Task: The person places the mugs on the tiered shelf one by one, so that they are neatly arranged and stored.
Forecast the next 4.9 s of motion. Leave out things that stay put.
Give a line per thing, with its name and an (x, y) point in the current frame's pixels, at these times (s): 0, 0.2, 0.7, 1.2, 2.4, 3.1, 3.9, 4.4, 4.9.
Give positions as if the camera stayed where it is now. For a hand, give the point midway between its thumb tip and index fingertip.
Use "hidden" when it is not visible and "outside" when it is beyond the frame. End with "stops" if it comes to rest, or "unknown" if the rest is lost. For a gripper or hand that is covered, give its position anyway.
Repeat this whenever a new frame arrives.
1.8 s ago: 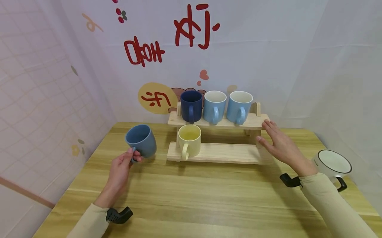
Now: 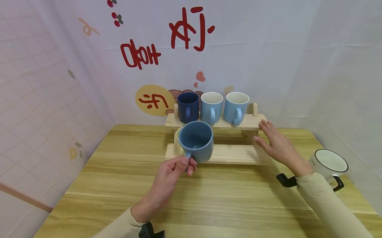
slate blue rounded mug: (196, 141) (205, 144) (215, 145) (217, 145) (214, 141) stops
left hand: (191, 165) (202, 166) (216, 166) (220, 162) (221, 159) (205, 162) (172, 152) stops

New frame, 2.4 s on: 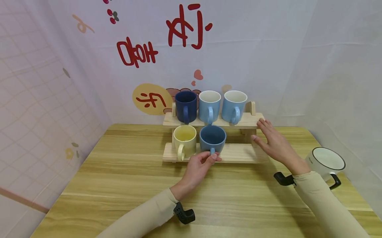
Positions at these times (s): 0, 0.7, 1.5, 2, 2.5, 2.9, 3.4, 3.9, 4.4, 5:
left hand: (219, 158) (203, 161) (170, 152) stops

